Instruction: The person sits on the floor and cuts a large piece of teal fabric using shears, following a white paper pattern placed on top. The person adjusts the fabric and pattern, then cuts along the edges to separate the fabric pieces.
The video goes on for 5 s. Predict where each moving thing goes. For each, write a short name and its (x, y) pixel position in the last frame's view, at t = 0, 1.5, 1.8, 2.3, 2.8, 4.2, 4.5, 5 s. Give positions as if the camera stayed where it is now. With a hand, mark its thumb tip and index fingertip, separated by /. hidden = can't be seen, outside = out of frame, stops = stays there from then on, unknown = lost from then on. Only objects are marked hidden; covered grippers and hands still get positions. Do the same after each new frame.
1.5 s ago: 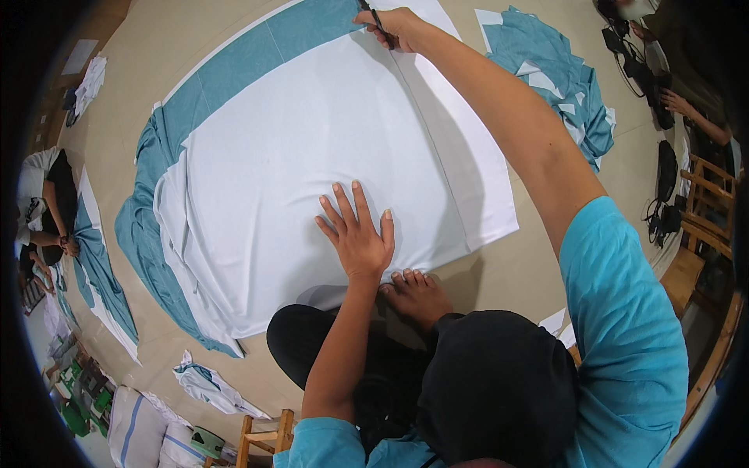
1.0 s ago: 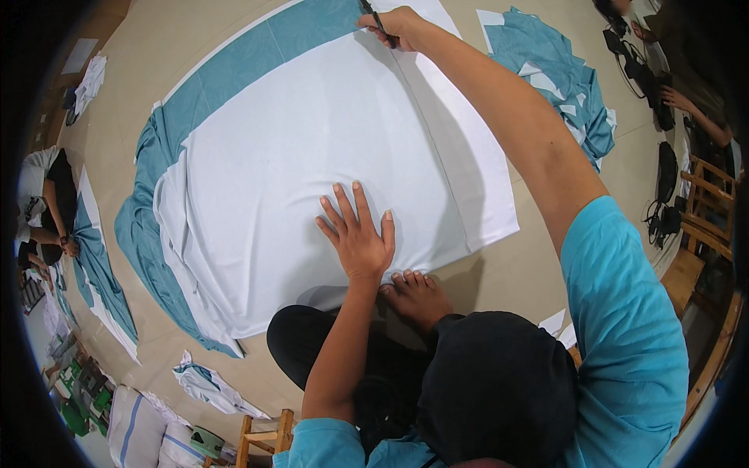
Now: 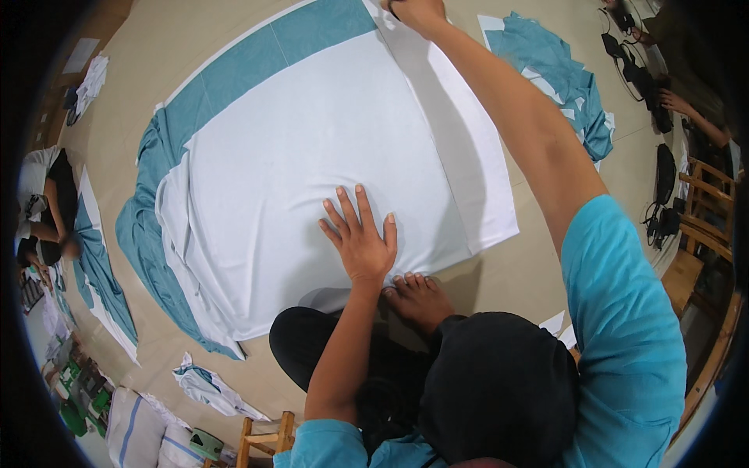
large teal fabric with white underside: (300, 164) (256, 205) (254, 216) (236, 242) (268, 366) hidden (234, 152) (266, 123)
left hand: (388, 218)/(357, 188) (383, 281)/(363, 266) (389, 305)/(374, 293) (351, 324)/(330, 313) (418, 464)/(404, 442) unknown
right hand: (388, 1)/(399, 6) (525, 288)/(526, 289) (479, 281)/(485, 273) (401, 280)/(398, 265) (417, 276)/(412, 260) unknown

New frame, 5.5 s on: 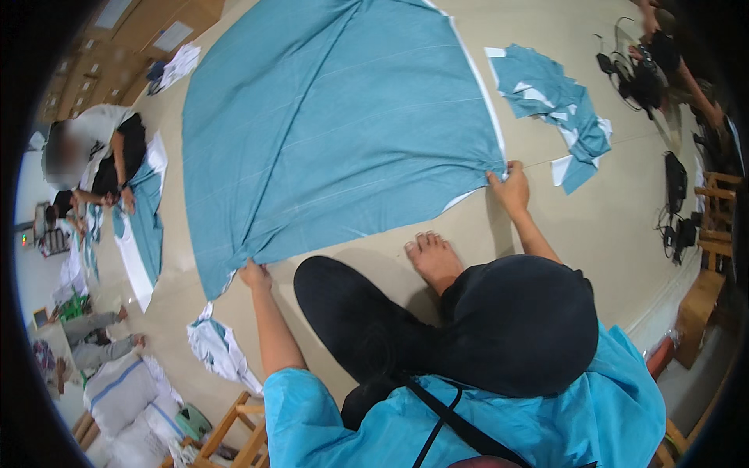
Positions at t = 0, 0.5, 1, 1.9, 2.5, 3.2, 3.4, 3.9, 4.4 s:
large teal fabric with white underside: (337, 129) (333, 153) (323, 157) (355, 141) (357, 127) (345, 116) (339, 111) (340, 134) (373, 140)
left hand: (247, 256)/(247, 254) (255, 275)/(256, 270) (238, 275)/(247, 259) (268, 303)/(268, 313) (255, 265)/(266, 258) (181, 253)/(188, 245) (195, 246)/(202, 240) (223, 262)/(218, 267) (436, 209)/(427, 175)
right hand: (490, 175)/(505, 166) (508, 182)/(516, 178) (517, 179)/(518, 182) (511, 201)/(510, 209) (495, 161)/(486, 165) (471, 86)/(466, 96) (452, 103)/(453, 110) (470, 163)/(475, 157) (528, 239)/(533, 233)

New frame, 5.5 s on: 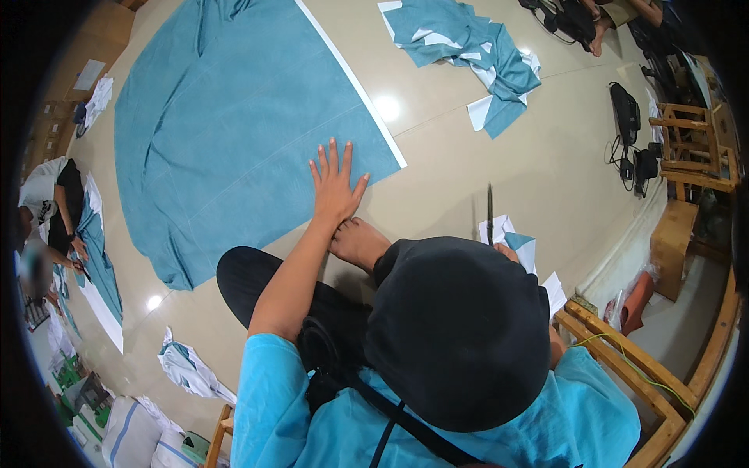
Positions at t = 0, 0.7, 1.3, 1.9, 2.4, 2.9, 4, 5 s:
black shears: (490, 222) (420, 206) (420, 205) (420, 206) (420, 206) (418, 200) (416, 200) (408, 185)
right hand: (476, 257)/(481, 260) (420, 223)/(433, 238) (416, 220)/(432, 234) (417, 222)/(431, 234) (418, 223)/(431, 236) (413, 215)/(426, 227) (410, 216)/(426, 228) (404, 201)/(419, 212)

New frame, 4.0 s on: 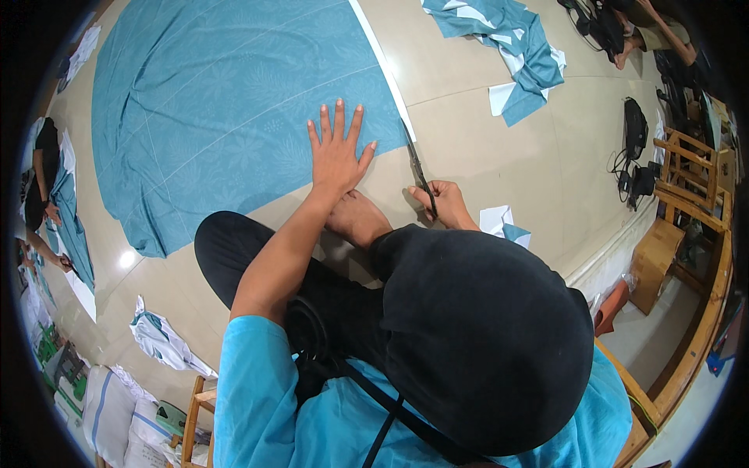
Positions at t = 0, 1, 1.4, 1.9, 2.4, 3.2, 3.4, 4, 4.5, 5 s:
black shears: (421, 173) (416, 156) (416, 157) (413, 147) (412, 146) (410, 136) (410, 136) (407, 128) (406, 126) (403, 117)
right hand: (410, 188)/(424, 202) (405, 171)/(419, 185) (404, 172)/(419, 185) (402, 159)/(415, 173) (400, 160)/(415, 174) (398, 150)/(413, 164) (398, 150)/(413, 164) (394, 142)/(410, 155) (392, 141)/(408, 153) (391, 132)/(408, 146)

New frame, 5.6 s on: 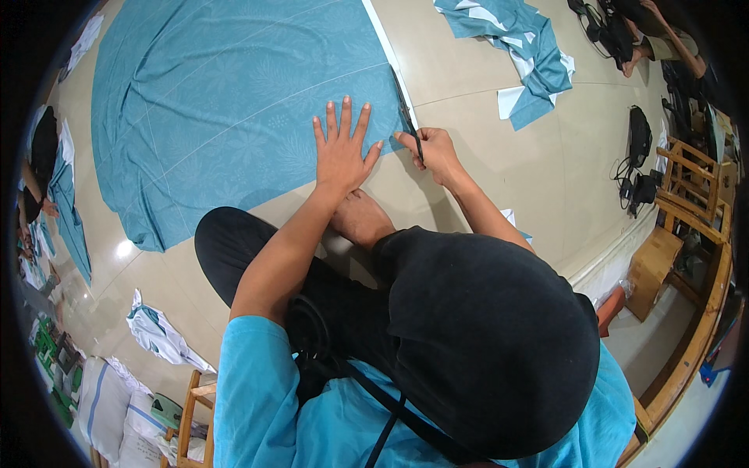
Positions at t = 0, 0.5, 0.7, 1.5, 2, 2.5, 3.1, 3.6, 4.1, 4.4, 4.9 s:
black shears: (411, 119) (409, 114) (408, 113) (407, 105) (407, 104) (407, 102) (404, 96) (403, 96) (401, 89) (400, 87) (399, 83)
right hand: (396, 135)/(413, 147) (394, 128)/(411, 141) (393, 127)/(410, 140) (391, 119)/(406, 131) (392, 119)/(408, 130) (391, 118)/(407, 129) (390, 111)/(406, 121) (388, 113)/(405, 121) (385, 102)/(401, 114) stops

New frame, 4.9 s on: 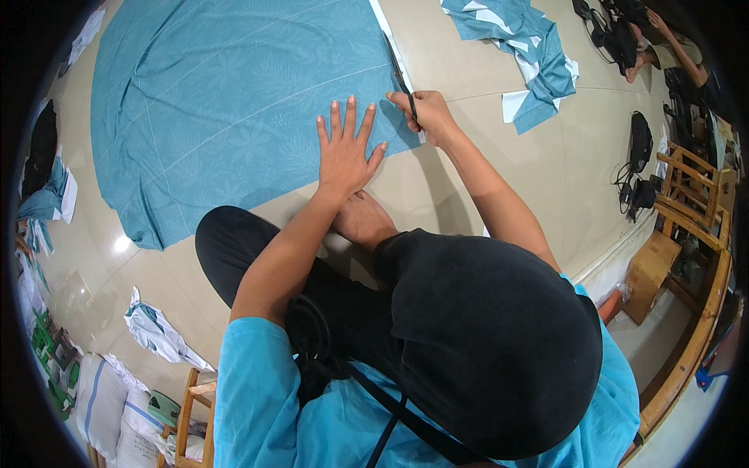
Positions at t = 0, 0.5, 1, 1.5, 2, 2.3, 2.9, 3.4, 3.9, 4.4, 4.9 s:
black shears: (404, 84) (402, 79) (403, 78) (399, 70) (399, 69) (396, 61) (395, 60) (394, 54) (393, 52) (390, 45) (390, 44)
right hand: (388, 97)/(404, 110) (386, 92)/(402, 104) (386, 92)/(402, 104) (381, 81)/(396, 92) (381, 81)/(397, 92) (379, 71)/(395, 85) (377, 72)/(394, 82) (376, 64)/(392, 77) (374, 63)/(391, 75) (372, 54)/(386, 67) (371, 54)/(388, 66)

